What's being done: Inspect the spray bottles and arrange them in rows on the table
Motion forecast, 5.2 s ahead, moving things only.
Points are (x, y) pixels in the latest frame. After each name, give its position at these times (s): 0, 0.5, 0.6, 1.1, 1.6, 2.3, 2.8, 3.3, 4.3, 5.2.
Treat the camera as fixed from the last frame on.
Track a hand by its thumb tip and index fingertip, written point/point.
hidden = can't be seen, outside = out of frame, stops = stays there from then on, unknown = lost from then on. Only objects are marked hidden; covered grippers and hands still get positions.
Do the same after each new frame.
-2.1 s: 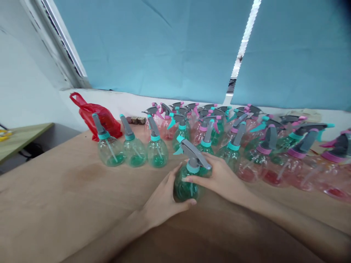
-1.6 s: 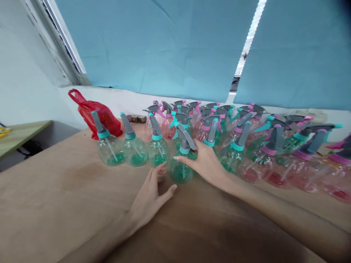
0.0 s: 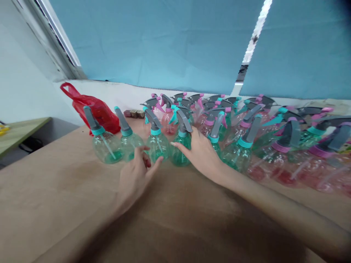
green spray bottle with grey and teal trigger: (213, 143) (213, 143) (213, 143) (210, 148) (218, 170) outside outside outside outside outside
left hand: (161, 158)/(150, 151) (165, 148)/(147, 140) (164, 148)/(148, 140) (162, 154)/(144, 139) (195, 192)/(187, 167) outside/(280, 202) outside/(278, 197) (288, 262)/(268, 195) (273, 239)/(259, 200) (267, 235)/(256, 199)
right hand: (175, 143)/(187, 128) (204, 159)/(206, 155) (214, 158)/(217, 156) (204, 148)/(216, 137) (214, 173)/(215, 154) (340, 245)/(311, 189) (332, 206)/(317, 188) (334, 196)/outside (323, 190)/(305, 177) (320, 191)/(296, 173)

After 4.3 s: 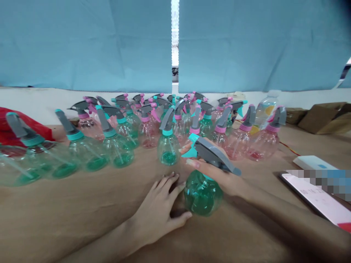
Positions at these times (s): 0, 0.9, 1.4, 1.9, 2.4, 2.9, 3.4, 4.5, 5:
right hand: (190, 162)/(187, 155) (190, 164)/(184, 154) (191, 163)/(186, 160) (191, 166)/(186, 155) (191, 166)/(185, 153) (191, 165)/(186, 153) (191, 165)/(185, 154) (192, 166)/(186, 156) (201, 170)/(196, 168)

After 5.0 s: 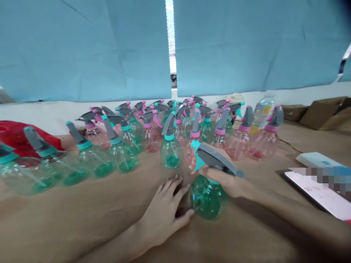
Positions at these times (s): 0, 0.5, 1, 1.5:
green spray bottle with grey and teal trigger: (210, 187) (208, 186) (206, 186) (194, 160)
left hand: (191, 214)/(189, 189) (191, 213)/(190, 189) (191, 215)/(190, 189) (183, 205)/(187, 191)

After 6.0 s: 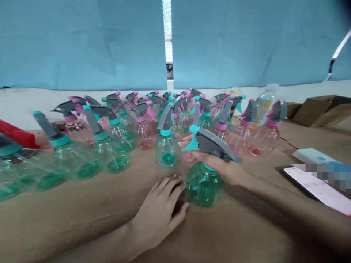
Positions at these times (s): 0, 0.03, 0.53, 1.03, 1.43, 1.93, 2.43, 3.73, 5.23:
green spray bottle with grey and teal trigger: (206, 174) (206, 174) (207, 176) (184, 198) (163, 218) (142, 194) (135, 158) (139, 145) (139, 145)
green spray bottle with grey and teal trigger: (167, 142) (167, 142) (167, 142) (167, 142) (167, 142) (167, 142) (167, 142) (166, 144) (223, 200)
left hand: (185, 204)/(188, 188) (185, 204)/(188, 188) (185, 205)/(187, 190) (183, 237)/(183, 194) (171, 253)/(159, 200) (140, 229)/(134, 189) (122, 212)/(127, 200) (126, 216)/(132, 205) (231, 248)/(208, 184)

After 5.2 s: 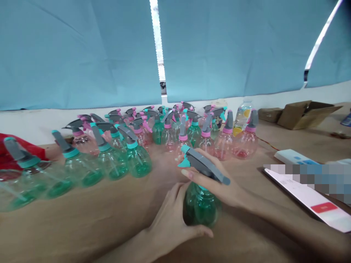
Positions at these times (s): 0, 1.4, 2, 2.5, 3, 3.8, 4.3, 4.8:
green spray bottle with grey and teal trigger: (202, 195) (193, 182) (195, 183) stops
left hand: (213, 238)/(195, 185) (192, 223)/(183, 183) (192, 221)/(183, 186) stops
right hand: (185, 175)/(183, 164) (181, 173)/(177, 160) (182, 171)/(178, 156) (183, 171)/(178, 155) (183, 170)/(179, 162) (185, 167)/(183, 168) unknown

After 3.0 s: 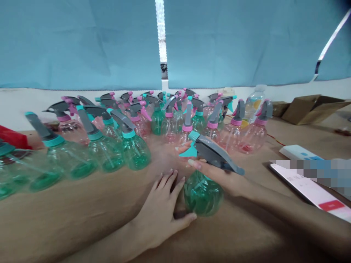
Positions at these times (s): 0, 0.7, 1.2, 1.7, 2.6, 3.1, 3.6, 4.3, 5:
right hand: (190, 166)/(185, 156) (193, 162)/(189, 162) unknown

